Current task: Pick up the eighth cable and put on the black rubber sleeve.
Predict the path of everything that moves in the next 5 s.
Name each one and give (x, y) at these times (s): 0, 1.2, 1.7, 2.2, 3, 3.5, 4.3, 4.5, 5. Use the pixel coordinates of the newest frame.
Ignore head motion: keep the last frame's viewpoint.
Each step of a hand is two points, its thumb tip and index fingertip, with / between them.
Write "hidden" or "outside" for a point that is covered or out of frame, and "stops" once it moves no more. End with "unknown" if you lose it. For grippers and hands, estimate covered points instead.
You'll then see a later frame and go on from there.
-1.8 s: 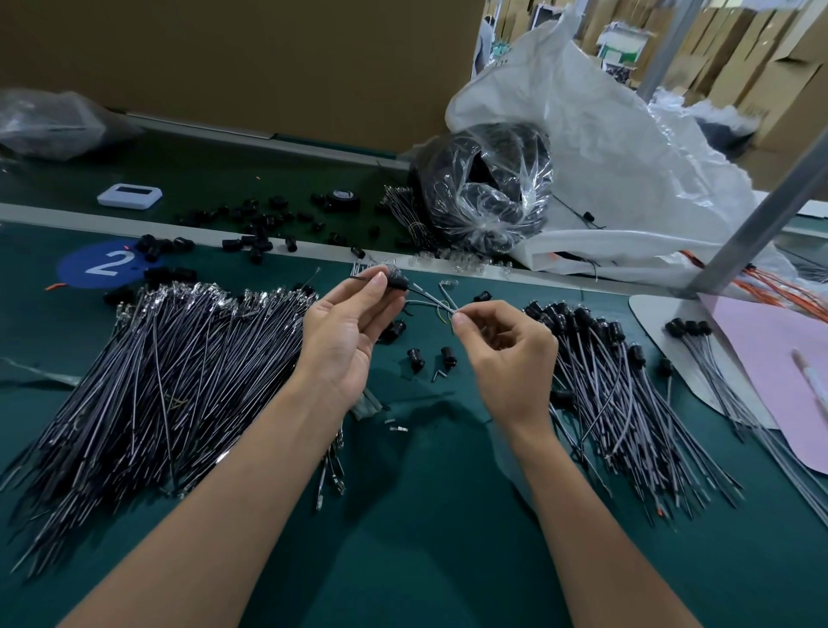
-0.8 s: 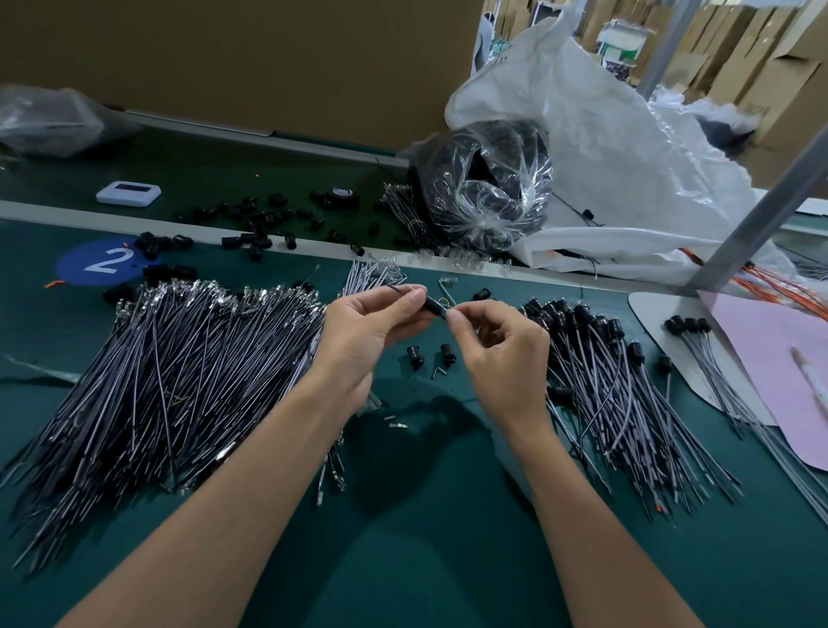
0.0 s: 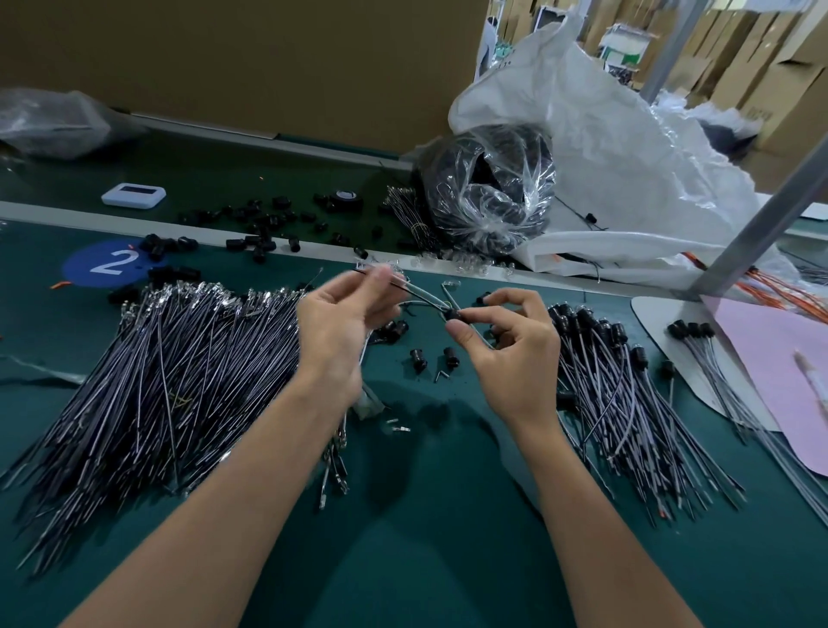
black rubber sleeve: (452, 315) (432, 322) (445, 316) (435, 319) (433, 307) (433, 311) (436, 289) (436, 285) (430, 285)
grey and black wire pair: (437, 306) (455, 373) (464, 376) (455, 362) (446, 371) stops
left hand: (387, 273)/(389, 271) (440, 294)/(443, 284) (454, 311)/(452, 295) (449, 298)/(438, 293) (431, 290)/(440, 277) (432, 294)/(438, 284) (451, 311)/(452, 285) (451, 309)/(452, 281) (450, 297)/(456, 276)
right hand: (450, 322)/(457, 312) (423, 332)/(434, 309) (434, 324)/(424, 337) (424, 332)/(423, 335) (437, 325)/(442, 336) (434, 326)/(426, 331) stops

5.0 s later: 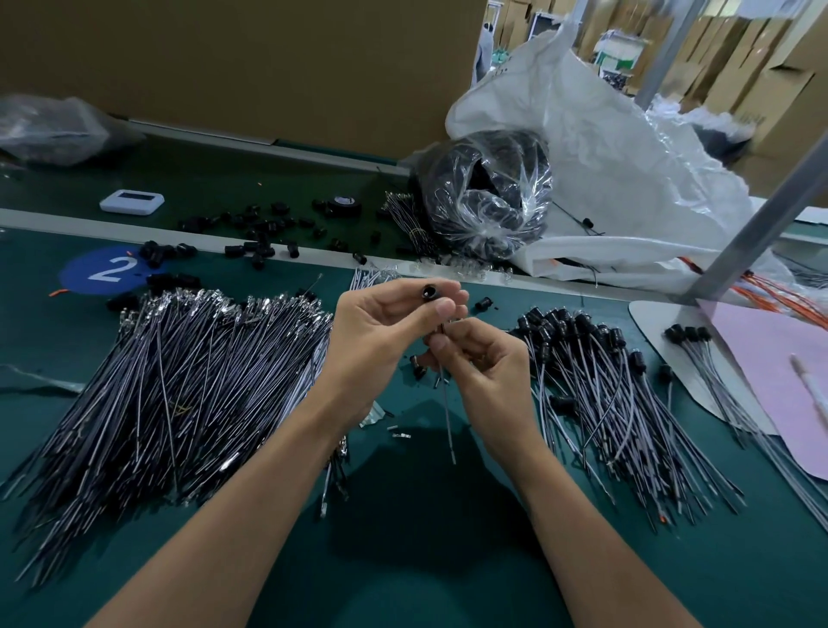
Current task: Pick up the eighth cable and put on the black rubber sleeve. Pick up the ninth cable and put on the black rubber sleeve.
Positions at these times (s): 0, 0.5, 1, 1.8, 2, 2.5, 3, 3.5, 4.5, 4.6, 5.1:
black rubber sleeve: (430, 293) (444, 304) (448, 304) (449, 305) (451, 303) (452, 307) (459, 311) (450, 310) (397, 287) (399, 290) (407, 319)
grey and black wire pair: (445, 382) (452, 389) (462, 387) (460, 383) (459, 382) (457, 382) (461, 385) (448, 387) (352, 371) stops
left hand: (450, 305)/(456, 283) (463, 323)/(468, 302) (464, 320)/(472, 304) (465, 318)/(471, 299) (467, 318)/(474, 298) (467, 323)/(476, 297) (479, 339)/(476, 286) (467, 334)/(469, 294) (396, 293)/(404, 295) (399, 301)/(401, 297) (409, 329)/(406, 318)
right hand: (430, 336)/(427, 336) (440, 325)/(433, 329) (443, 326)/(440, 331) (441, 326)/(441, 326) (441, 326)/(440, 324) (445, 324)/(437, 318) (449, 332)/(441, 319) (440, 332)/(433, 340) (461, 352)/(441, 338) (477, 349)/(452, 332) (467, 284)/(451, 271)

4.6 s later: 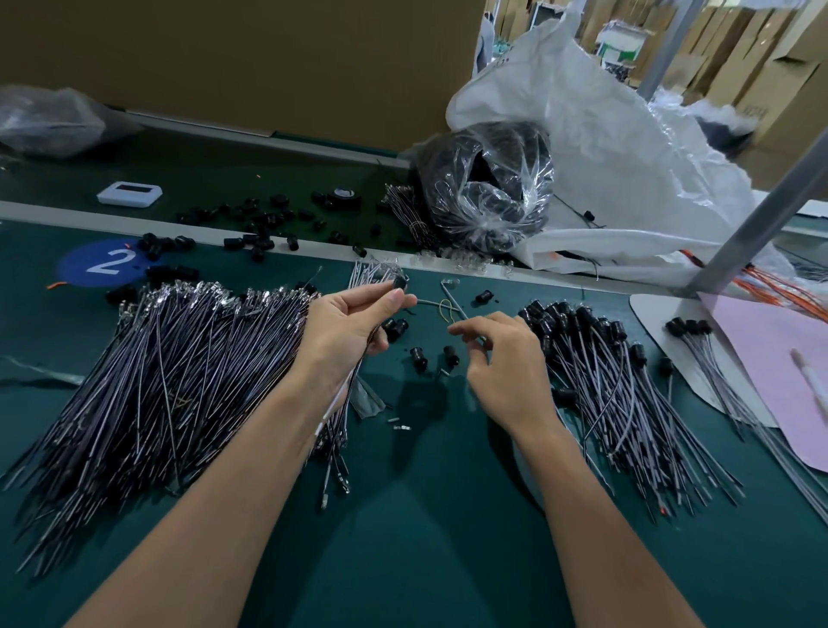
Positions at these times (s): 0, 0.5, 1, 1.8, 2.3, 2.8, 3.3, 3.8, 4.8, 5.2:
black rubber sleeve: (400, 282) (408, 311) (415, 308) (433, 320) (449, 322) (450, 324) (450, 326) (452, 326) (457, 325) (713, 300)
grey and black wire pair: (354, 366) (358, 366) hidden hidden hidden hidden hidden hidden hidden (692, 368)
small clear plastic insert: hidden (455, 262) (427, 302) (442, 316) (457, 319) hidden hidden hidden hidden hidden
left hand: (399, 293)/(402, 289) (410, 321)/(407, 311) (417, 322)/(415, 307) (430, 333)/(428, 315) (444, 335)/(443, 313) (445, 334)/(445, 312) (445, 336)/(448, 314) (448, 335)/(450, 314) (457, 336)/(462, 319) (388, 256)/(425, 284)
right hand: (477, 341)/(452, 325) (468, 277)/(452, 264) (435, 305)/(426, 300) (445, 318)/(438, 308) (459, 322)/(459, 317) (457, 324)/(456, 322) (456, 323)/(458, 322) (457, 323)/(461, 322) (460, 320)/(455, 318) (727, 280)/(700, 286)

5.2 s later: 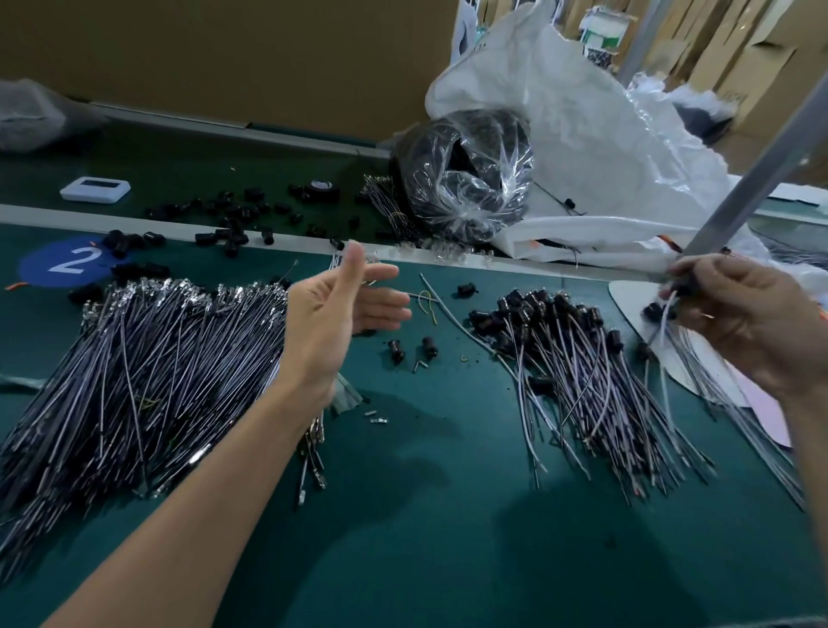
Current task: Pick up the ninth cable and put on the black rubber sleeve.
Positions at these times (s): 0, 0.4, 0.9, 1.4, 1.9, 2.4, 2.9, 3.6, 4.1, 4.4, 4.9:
grey wire with metal terminal: hidden hidden (325, 347) (378, 318) (459, 294) (440, 278) (420, 285) (406, 308) (411, 298) (441, 296) (434, 308)
black wire with metal terminal: hidden hidden hidden hidden hidden (251, 249) (298, 231) (379, 274) (403, 297) (439, 292) (433, 311)
black rubber sleeve: (396, 351) (396, 351) (396, 351) (396, 351) (396, 351) (396, 351) (396, 351) (396, 351) (396, 351) (392, 349) (353, 291)
left hand: (357, 249)/(398, 276) (273, 220)/(318, 234) (261, 279)/(257, 275) (221, 339)/(196, 336) (172, 323)/(181, 317) (248, 255)/(259, 249) (265, 232)/(280, 215) (363, 260)/(372, 256) (386, 286)/(393, 283) (417, 360)/(405, 329) (356, 300)/(362, 282)
right hand: (697, 265)/(670, 271) (511, 301)/(502, 291) (324, 337)/(345, 355) (390, 288)/(379, 296) (474, 272)/(464, 258) (431, 286)/(428, 265) (417, 291)/(412, 274) (405, 312)/(397, 305) (411, 304)/(401, 303) (442, 298)/(436, 291) (440, 312)/(434, 321)

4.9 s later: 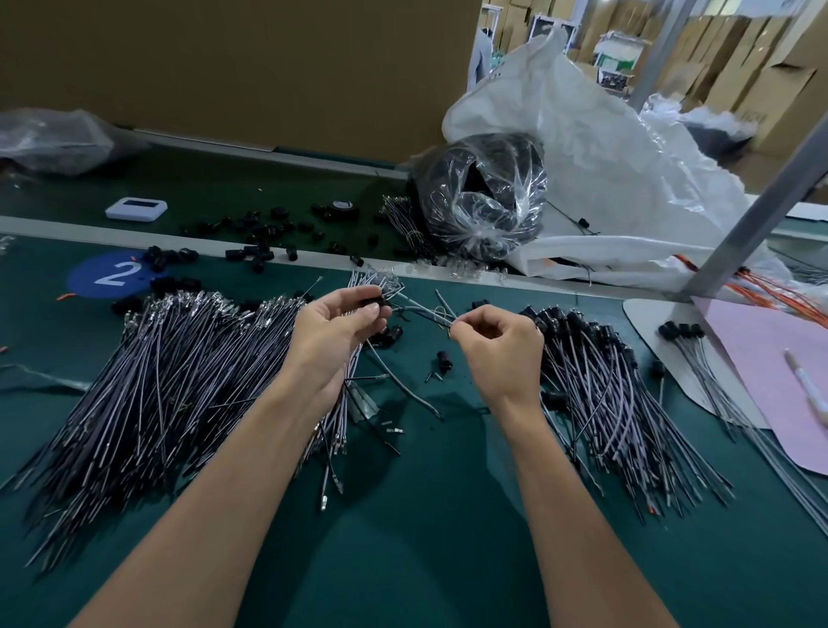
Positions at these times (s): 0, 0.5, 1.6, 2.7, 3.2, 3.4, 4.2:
black wire with metal terminal: (448, 325) (443, 326) (435, 319) stops
black rubber sleeve: (373, 304) (391, 314) (409, 318) (418, 322) (399, 306) (400, 324) (407, 327)
left hand: (375, 314)/(381, 296) (389, 324)/(397, 300) (412, 328)/(408, 307) (420, 330)/(415, 310) (396, 309)/(396, 295) (402, 315)/(410, 308) (411, 307)/(419, 322)
right hand: (455, 326)/(448, 335) (450, 327)/(443, 333) (442, 317)/(437, 330) (437, 315)/(436, 320) (438, 315)/(438, 318) (436, 317)/(435, 316) (431, 320)/(433, 321)

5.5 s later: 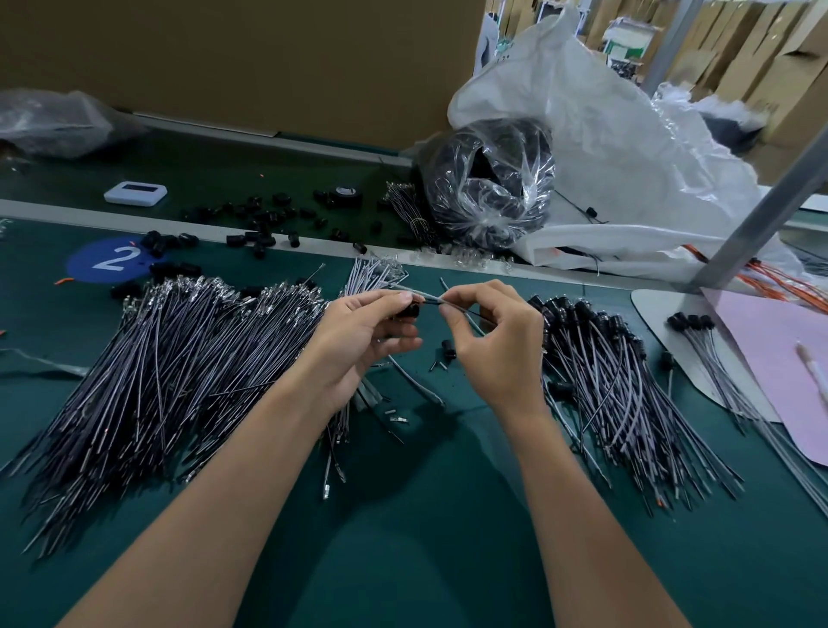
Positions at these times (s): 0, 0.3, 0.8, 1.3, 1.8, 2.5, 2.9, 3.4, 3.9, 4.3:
black wire with metal terminal: (435, 303) (435, 299) (434, 299) (435, 303) (441, 300) (442, 301) (440, 306) (438, 312) (455, 306) (456, 307)
black rubber sleeve: (409, 309) (410, 308) (408, 301) (405, 301) (413, 305) (422, 300) (428, 302) (430, 307) (393, 287) (388, 285)
left hand: (410, 297)/(423, 303) (410, 298)/(422, 299) (407, 296)/(414, 289) (407, 301)/(411, 288) (422, 321)/(423, 295) (428, 315)/(420, 290) (430, 310)/(424, 293) (429, 305)/(428, 299) (386, 280)/(393, 286) (383, 278)/(388, 285)
right hand: (447, 307)/(443, 302) (444, 300)/(443, 297) (445, 303)/(445, 300) (444, 306)/(443, 302) (454, 300)/(453, 301) (447, 301)/(446, 301) (437, 306)/(436, 303) (428, 315)/(437, 311) (462, 305)/(457, 294) (464, 305)/(458, 295)

